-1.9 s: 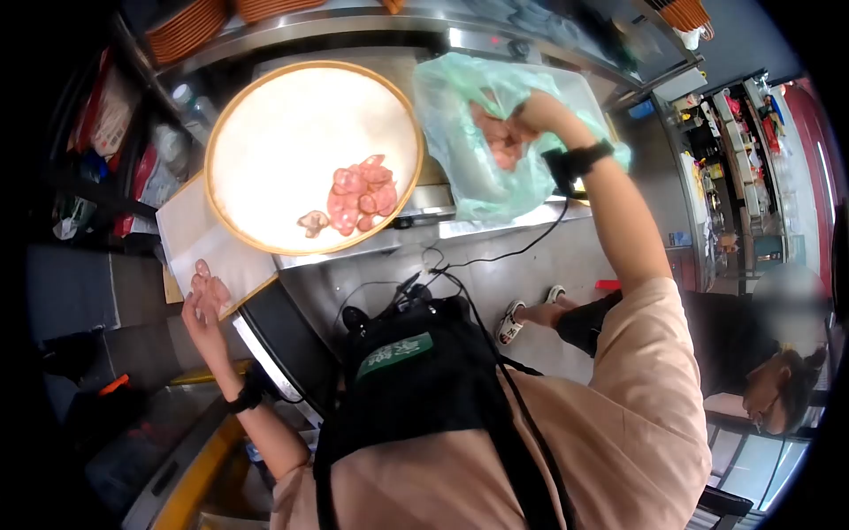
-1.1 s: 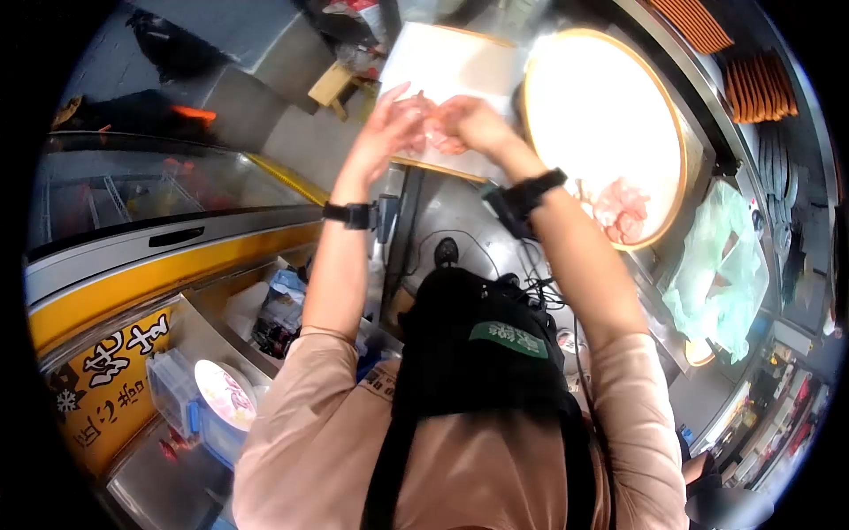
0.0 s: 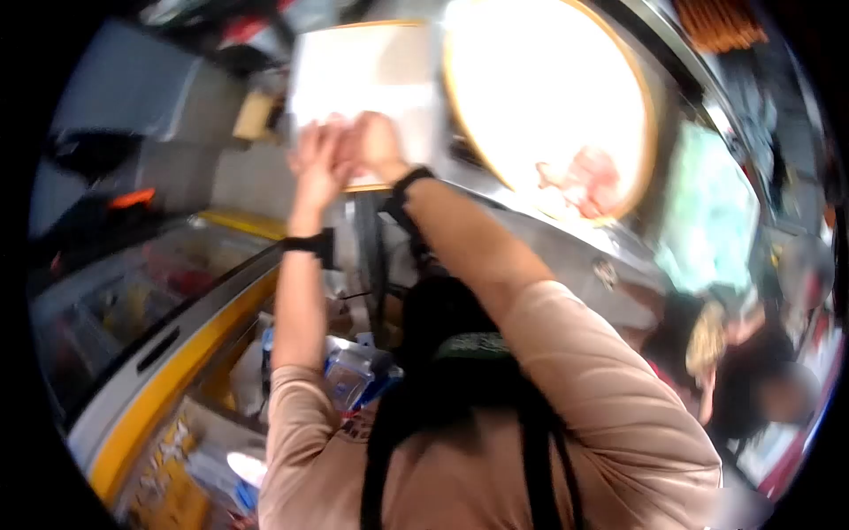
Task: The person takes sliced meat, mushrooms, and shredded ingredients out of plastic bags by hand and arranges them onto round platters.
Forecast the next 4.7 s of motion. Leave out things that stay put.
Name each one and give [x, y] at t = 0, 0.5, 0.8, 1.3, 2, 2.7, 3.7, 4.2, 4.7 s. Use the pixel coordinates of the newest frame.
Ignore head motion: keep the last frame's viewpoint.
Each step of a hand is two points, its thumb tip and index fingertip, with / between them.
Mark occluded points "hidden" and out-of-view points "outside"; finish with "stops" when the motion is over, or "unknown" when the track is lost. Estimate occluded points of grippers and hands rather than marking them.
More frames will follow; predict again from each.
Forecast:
green plastic bag of mushrooms: [728, 229] [728, 229] [728, 229] [728, 229] [728, 229] [728, 229] [728, 229] [748, 225] [763, 211]
left hand: [347, 165]/[338, 125] [356, 153]/[351, 120] [375, 145]/[375, 116] [595, 200]/[611, 176] [713, 249]/[714, 242] [707, 266]/[703, 263] [749, 290]/[749, 278] [757, 248]/[753, 235] [759, 268]/[767, 251]
right hand: [350, 129]/[352, 133] [349, 150]/[348, 150] [609, 175]/[605, 156] [647, 198]/[656, 171] [756, 286]/[750, 276] [774, 347]/[771, 333] [738, 269]/[744, 253] [801, 259]/[797, 261] [811, 246]/[806, 251]

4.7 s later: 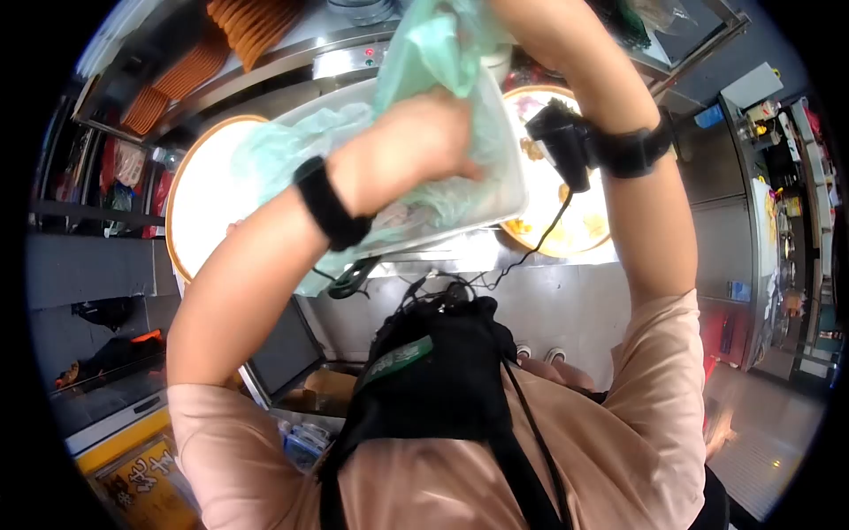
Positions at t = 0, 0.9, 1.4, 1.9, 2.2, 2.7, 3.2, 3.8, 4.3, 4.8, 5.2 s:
green plastic bag of mushrooms: [438, 73] [455, 120] [435, 130] [428, 123] [424, 129] [415, 142] [402, 144] [398, 153] stops
handful of sliced mushrooms: hidden hidden hidden hidden hidden hidden [411, 121] [458, 118] [382, 162] [199, 260] [208, 254]
left hand: [466, 162]/[454, 121] [364, 172]/[412, 163] [358, 152]/[339, 138] [325, 106]/[302, 128] [318, 122]/[294, 146] [302, 144]/[286, 167] [297, 140]/[285, 168] [152, 190]/[167, 191] [125, 243]/[134, 246] [172, 266]/[161, 259] [172, 271]/[160, 259]
right hand: outside/[452, 3] [435, 134]/[413, 138] [470, 146]/[475, 147] [439, 141]/[433, 122] [399, 150]/[401, 137] [391, 147]/[384, 136] [406, 132]/[393, 108] [437, 92]/[443, 94] [335, 144]/[353, 139] [174, 270]/[176, 267] [184, 267]/[179, 249]

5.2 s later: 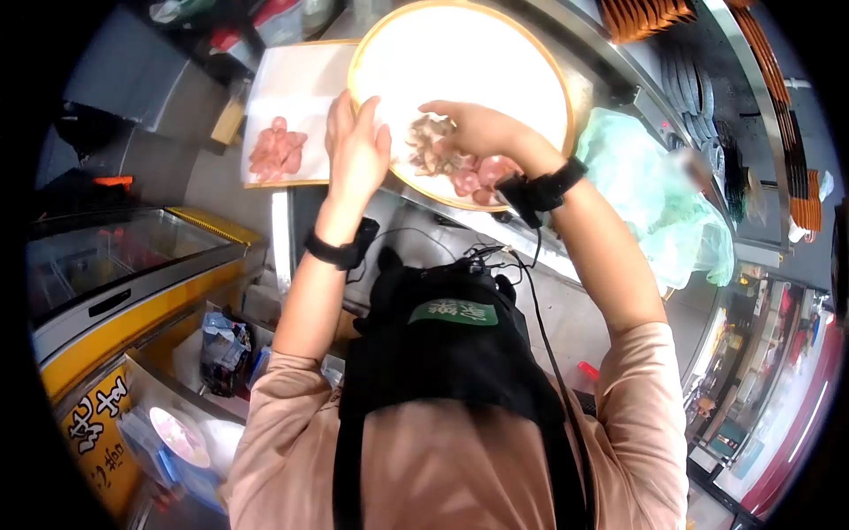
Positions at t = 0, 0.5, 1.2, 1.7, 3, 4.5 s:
handful of sliced mushrooms: hidden hidden hidden hidden [718, 260] [468, 99]
left hand: [380, 128]/[371, 96] [403, 139]/[395, 111] [445, 172]/[456, 156] [462, 181]/[460, 165] [422, 131]/[429, 118] [455, 86]/[488, 86]
right hand: [440, 147]/[422, 111] [471, 140]/[449, 110] [676, 247]/[674, 240] [658, 246]/[662, 237] [715, 265]/[710, 258] [464, 116]/[461, 84]

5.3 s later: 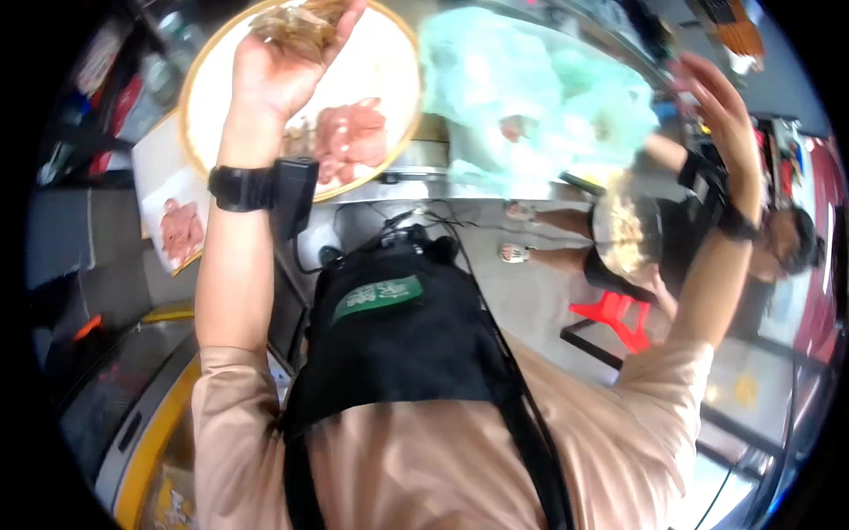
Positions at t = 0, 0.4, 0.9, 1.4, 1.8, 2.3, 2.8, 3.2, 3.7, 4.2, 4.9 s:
handful of sliced mushrooms: [299, 26] [127, 182] [213, 206] [213, 202] [216, 208] [215, 207] [215, 207] [218, 201] [215, 214] stops
left hand: [282, 9]/outside [110, 174]/[135, 153] [205, 187]/[213, 186] [228, 207]/[221, 188] [215, 205]/[215, 199] [227, 192]/[227, 182] [207, 219]/[199, 205] [216, 204]/[213, 195] [212, 222]/[200, 205] [228, 234]/[225, 222] [255, 210]/[253, 196]
right hand: [698, 86]/[684, 60] [655, 264]/[636, 218] [629, 248]/[618, 209] [618, 252]/[612, 216] [661, 204]/[654, 195] [601, 126]/[600, 120] [596, 126]/[596, 126] [599, 121]/[598, 123] [592, 125]/[594, 122] [579, 124]/[581, 131] [624, 111]/[621, 101]

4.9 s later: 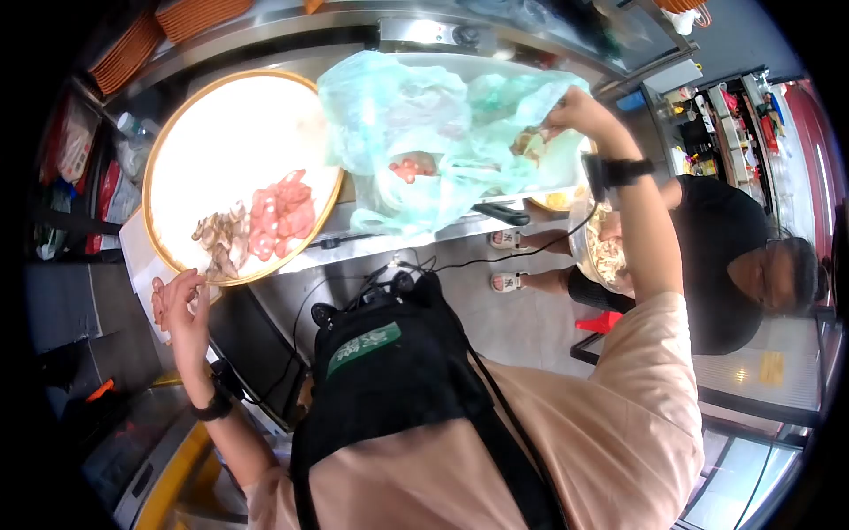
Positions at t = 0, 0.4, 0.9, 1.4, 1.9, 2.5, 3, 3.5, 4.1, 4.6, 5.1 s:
handful of sliced mushrooms: [547, 130] [600, 109] [205, 279] [163, 295] [182, 279] [191, 286] stops
left hand: [202, 293]/[198, 282] [236, 277]/[240, 253] [160, 276]/[193, 252] [155, 288]/[160, 279] [175, 295]/[176, 282] [182, 254]/[179, 242] [159, 260]/[158, 256] [183, 273]/[181, 253] [507, 134]/[473, 89] [519, 152]/[501, 154] [488, 133]/[477, 135]
right hand: [546, 117]/[541, 106] [606, 104]/[613, 95] [199, 301]/[183, 285] [159, 307]/[158, 290] [154, 320]/[143, 307] [329, 291]/[343, 245] [552, 221]/[543, 197] [544, 156]/[539, 152] [509, 147]/[507, 141] [498, 141]/[496, 135] [486, 163]/[481, 155]

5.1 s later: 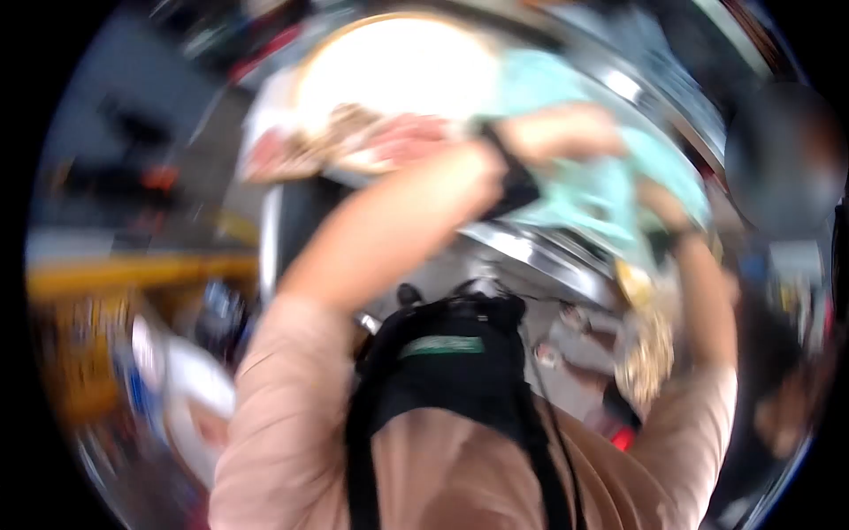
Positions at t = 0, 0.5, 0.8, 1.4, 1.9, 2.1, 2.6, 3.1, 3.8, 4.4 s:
left hand: [615, 155]/[606, 156] [540, 115]/[510, 100] [295, 285]/[298, 272] [396, 259]/[403, 256] [420, 248]/[425, 244] [435, 240]/[441, 238] [454, 228]/[454, 228] [607, 196]/[592, 164] [648, 203]/[647, 203] [650, 202]/[653, 200]
right hand: [602, 205]/[602, 198] [609, 203]/[608, 197] [620, 208]/[618, 200] [613, 209]/[613, 202] [609, 217]/[609, 209] [607, 216]/[607, 208] [628, 215]/[627, 209] [640, 231]/[628, 215] [619, 178]/[616, 160] [613, 168]/[612, 156]

